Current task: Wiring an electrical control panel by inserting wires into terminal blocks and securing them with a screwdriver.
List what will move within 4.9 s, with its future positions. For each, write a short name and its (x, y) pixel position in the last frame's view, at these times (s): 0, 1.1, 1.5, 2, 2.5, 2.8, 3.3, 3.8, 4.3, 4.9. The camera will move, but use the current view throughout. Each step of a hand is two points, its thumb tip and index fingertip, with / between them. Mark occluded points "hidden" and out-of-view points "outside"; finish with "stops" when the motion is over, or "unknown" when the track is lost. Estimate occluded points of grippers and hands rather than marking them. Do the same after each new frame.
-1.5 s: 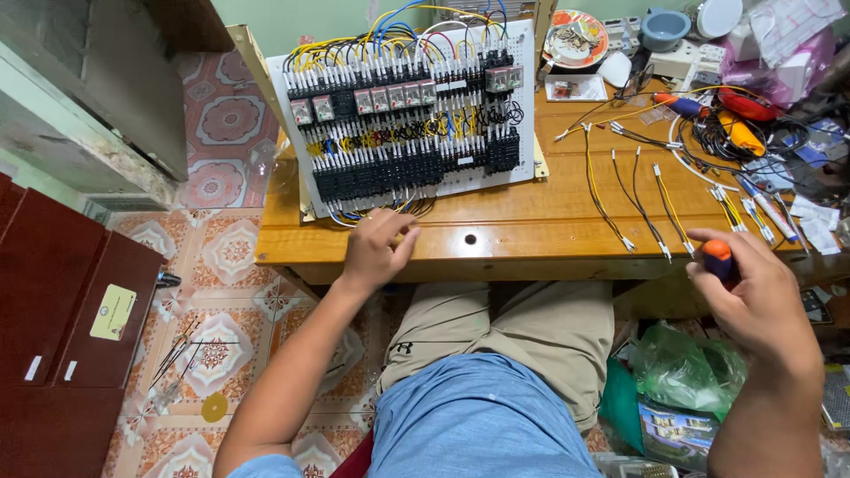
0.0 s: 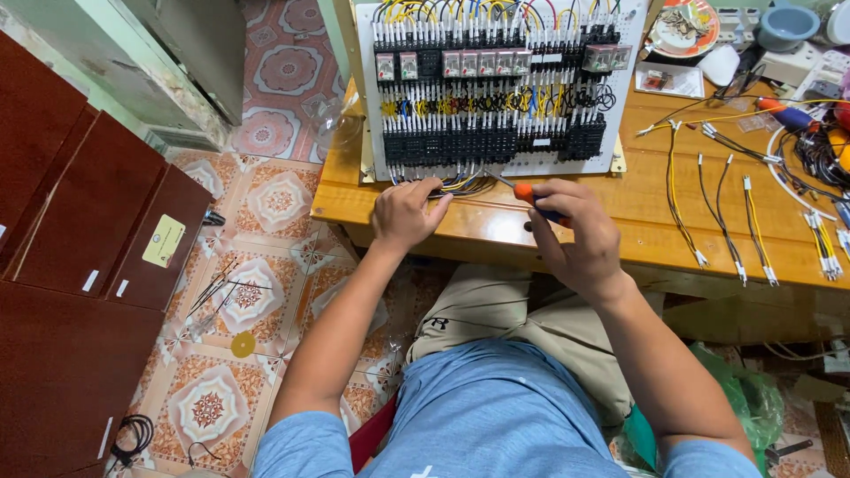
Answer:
orange and blue screwdriver: (534, 199) (546, 179) (533, 183) (532, 188) (533, 171) (534, 173) (543, 175) (541, 174) (540, 174) hidden
left hand: (448, 198)/(438, 188) (503, 199)/(501, 185) (505, 200)/(502, 186) (497, 194)/(498, 185) (509, 207)/(501, 192) (521, 207)/(500, 199) (515, 204)/(501, 199) stops
right hand: (530, 208)/(538, 205) (540, 185)/(543, 183) (533, 195)/(522, 191) (522, 195)/(508, 183) (529, 195)/(523, 182) (535, 195)/(526, 176) (537, 192)/(528, 167) (530, 187)/(533, 170) (535, 193)/(523, 162) (526, 190)/(530, 183)

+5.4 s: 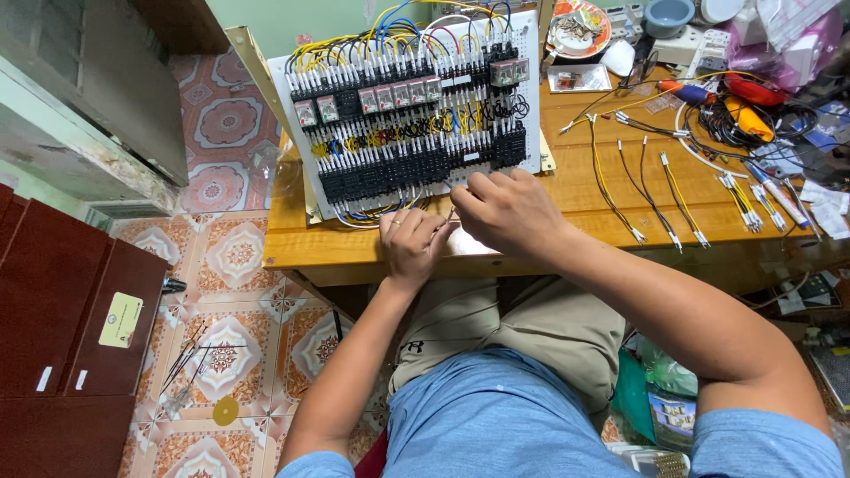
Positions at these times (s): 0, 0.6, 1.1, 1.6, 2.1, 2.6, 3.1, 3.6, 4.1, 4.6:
orange and blue screwdriver: hidden hidden hidden hidden hidden hidden (435, 214) (397, 208) (389, 205) (376, 211)
short black wire with white ends: (442, 223) (404, 250) (408, 232) (409, 227) (408, 225) (409, 225) (407, 238) (400, 233) hidden hidden
left hand: (452, 221)/(443, 227) (393, 229)/(396, 229) (392, 222)/(388, 221) (395, 223)/(391, 222) (394, 224)/(393, 223) (394, 223)/(392, 222) (393, 229)/(393, 232) (394, 227)/(392, 233) (389, 227)/(388, 236) (380, 232)/(376, 244)
right hand: (464, 207)/(466, 199) (459, 204)/(463, 201) (461, 205)/(466, 204) (459, 205)/(466, 203) (459, 203)/(464, 201) (458, 201)/(464, 202) (443, 221)/(444, 214) (402, 215)/(403, 207) (392, 220)/(397, 215) (377, 226)/(366, 210)

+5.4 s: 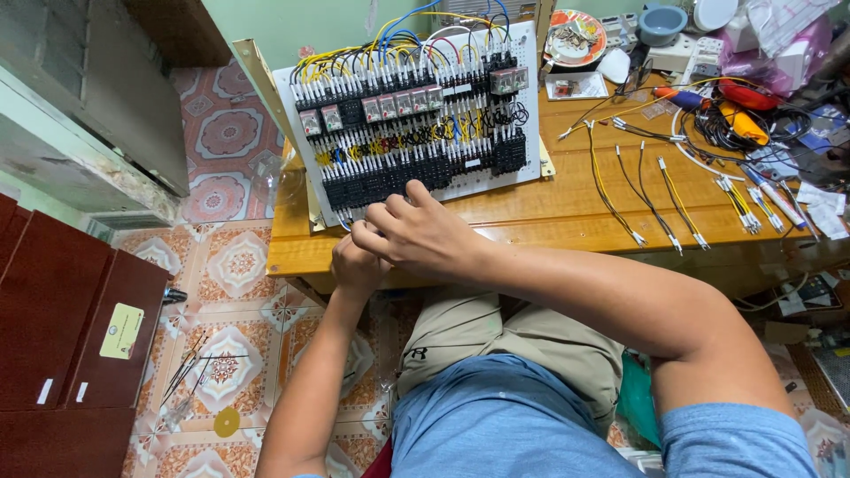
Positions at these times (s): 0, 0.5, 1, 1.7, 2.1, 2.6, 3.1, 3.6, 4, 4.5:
orange and blue screwdriver: hidden hidden hidden hidden hidden (440, 212) (519, 240) stops
short black wire with white ends: hidden hidden hidden hidden hidden (405, 229) (483, 212) stops
left hand: (382, 234)/(381, 241) (381, 238)/(378, 251) (380, 238)/(377, 252) (383, 236)/(379, 247) (382, 235)/(376, 249) (401, 235)/(401, 236) (481, 226)/(477, 222) (474, 221)/(469, 216) (469, 216)/(465, 216) (465, 217)/(469, 214)
right hand: (377, 236)/(366, 224) (384, 230)/(363, 215) (381, 229)/(365, 219) (378, 232)/(365, 220) (376, 231)/(368, 223) (417, 213)/(426, 200) (496, 202)/(488, 198) (506, 195)/(506, 194) stops

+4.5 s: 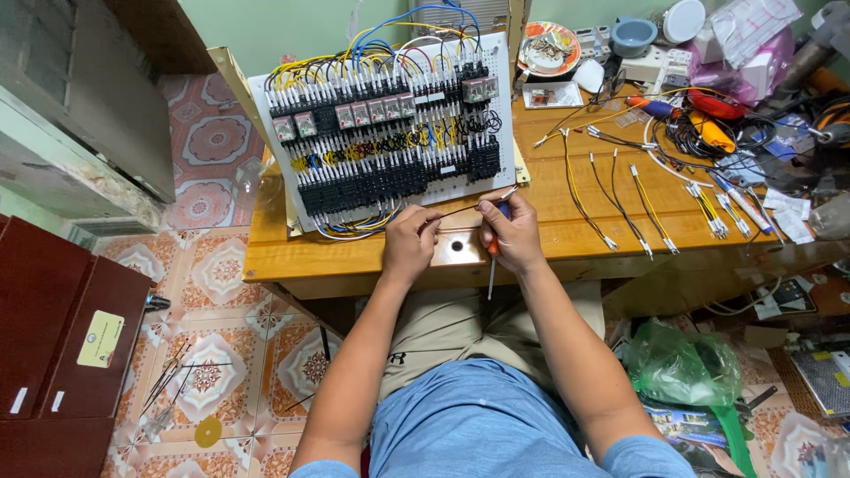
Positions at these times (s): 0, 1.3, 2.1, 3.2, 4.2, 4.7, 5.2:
orange and blue screwdriver: (494, 244) (493, 241) (495, 242) (492, 246) (497, 243) (500, 245) (557, 221)
short black wire with white ends: (457, 211) (463, 217) (465, 217) (460, 214) (455, 201) (453, 203) (483, 221)
left hand: (441, 220)/(445, 218) (448, 233)/(445, 234) (451, 230)/(447, 230) (446, 224)/(443, 225) (420, 210)/(421, 208) (419, 210)/(419, 208) (449, 227)/(451, 222)
right hand: (480, 202)/(480, 201) (485, 194)/(487, 190) (482, 200)/(487, 194) (476, 206)/(484, 206) (487, 199)/(494, 197) (483, 202)/(491, 197) (521, 218)/(521, 209)

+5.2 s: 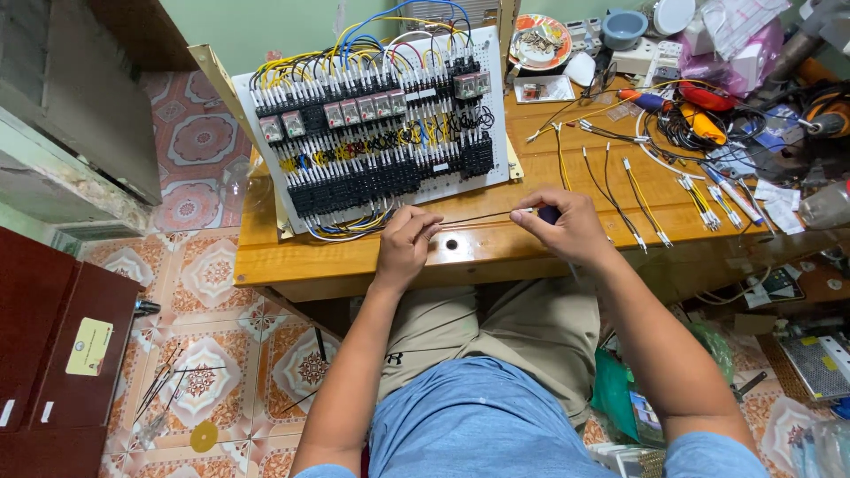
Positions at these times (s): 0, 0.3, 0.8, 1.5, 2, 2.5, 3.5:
orange and blue screwdriver: (550, 216) (562, 233) (568, 245) (598, 253) (645, 245) (685, 238) (689, 215)
short black wire with white ends: (475, 218) (485, 234) (493, 238) (535, 245) (562, 277) (630, 210) (648, 202)
left hand: (442, 224)/(443, 219) (448, 233)/(448, 233) (452, 237)/(451, 237) (505, 252)/(503, 247) (550, 275)/(536, 271) (505, 228)/(486, 186) (462, 211)/(461, 212)
right hand: (514, 214)/(514, 204) (525, 232)/(523, 230) (541, 242)/(535, 240) (571, 247)/(568, 245) (581, 288)/(584, 286) (656, 242)/(655, 241) (663, 222)/(670, 231)

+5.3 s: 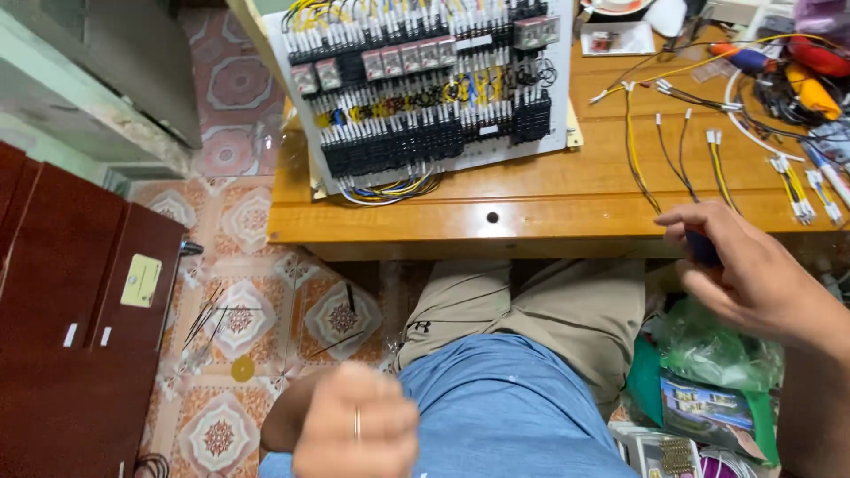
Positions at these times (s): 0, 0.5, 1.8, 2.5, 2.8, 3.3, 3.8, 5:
orange and blue screwdriver: (699, 244) (530, 198) (400, 183) (400, 183) (400, 183) (355, 183) hidden hidden
left hand: outside/(363, 469) (423, 181)/(418, 178) (411, 186)/(407, 181) (351, 194)/(360, 189) (356, 180)/(344, 185) (348, 183)/(349, 190) (343, 186)/(351, 180) (331, 190)/(339, 179)
right hand: (690, 272)/(666, 222) (533, 222)/(549, 207) (405, 204)/(405, 199) (400, 206)/(394, 202) (400, 207)/(395, 205) (356, 191)/(350, 191) (327, 236)/(315, 210) (331, 213)/(313, 205)

